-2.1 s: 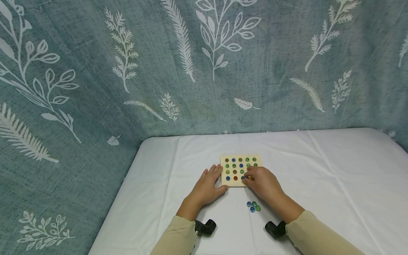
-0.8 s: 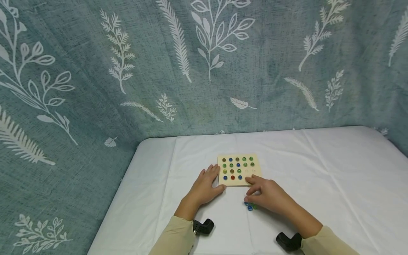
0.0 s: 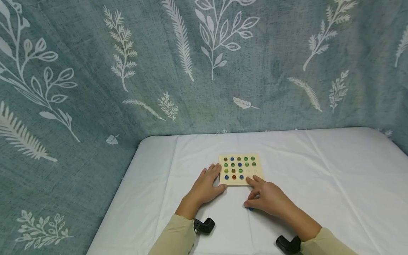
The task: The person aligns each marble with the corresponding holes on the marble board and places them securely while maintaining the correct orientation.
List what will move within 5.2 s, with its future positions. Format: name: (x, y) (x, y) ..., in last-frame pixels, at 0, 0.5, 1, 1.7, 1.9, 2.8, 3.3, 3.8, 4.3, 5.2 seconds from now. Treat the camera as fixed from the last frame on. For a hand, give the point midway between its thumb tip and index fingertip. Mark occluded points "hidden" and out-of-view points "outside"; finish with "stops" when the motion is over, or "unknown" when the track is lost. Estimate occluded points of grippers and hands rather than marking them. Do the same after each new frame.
blue-green glass marble: hidden hidden (247, 197) (251, 168) (249, 170) stops
right hand: (249, 202) (249, 202) (249, 193) (254, 165) (252, 166) (250, 168) (253, 170) (254, 191) (254, 197) (253, 199)

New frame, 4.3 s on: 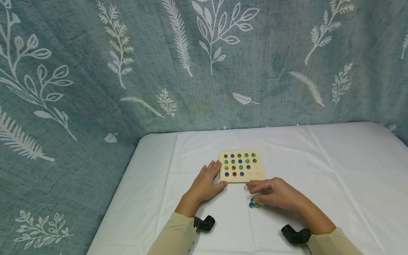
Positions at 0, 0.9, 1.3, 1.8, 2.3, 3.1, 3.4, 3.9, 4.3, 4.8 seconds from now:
dark green glass marble: (252, 200) (252, 200) (251, 200) (251, 197) (263, 165) (256, 166) stops
light green glass marble: (257, 205) (257, 207) (260, 221) stops
right hand: (254, 194) (254, 196) (253, 197) (252, 194) (263, 163) (260, 163) (259, 164) (258, 164) (259, 163) (261, 166)

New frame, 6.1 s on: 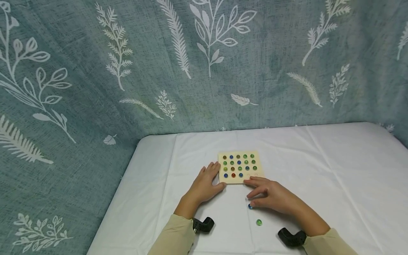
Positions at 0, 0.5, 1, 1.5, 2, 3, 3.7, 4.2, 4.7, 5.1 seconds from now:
bright blue glass marble: (250, 206) (250, 206) (250, 206) (249, 205) (248, 201) (250, 173) stops
right hand: (250, 198) (250, 203) (250, 205) (250, 204) (249, 200) (252, 171) (251, 173) (252, 172) (259, 172) (258, 208)

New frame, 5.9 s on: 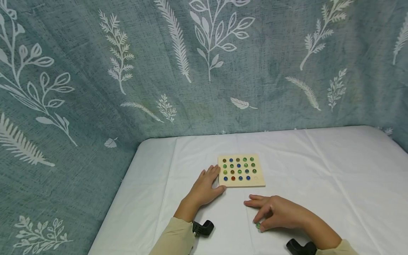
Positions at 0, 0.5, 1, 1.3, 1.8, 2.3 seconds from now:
light green glass marble: (258, 226) (258, 226) (256, 218) (259, 183) (257, 177) (256, 177)
right hand: (258, 222) (258, 223) (256, 214) (259, 182) (258, 173) (257, 175)

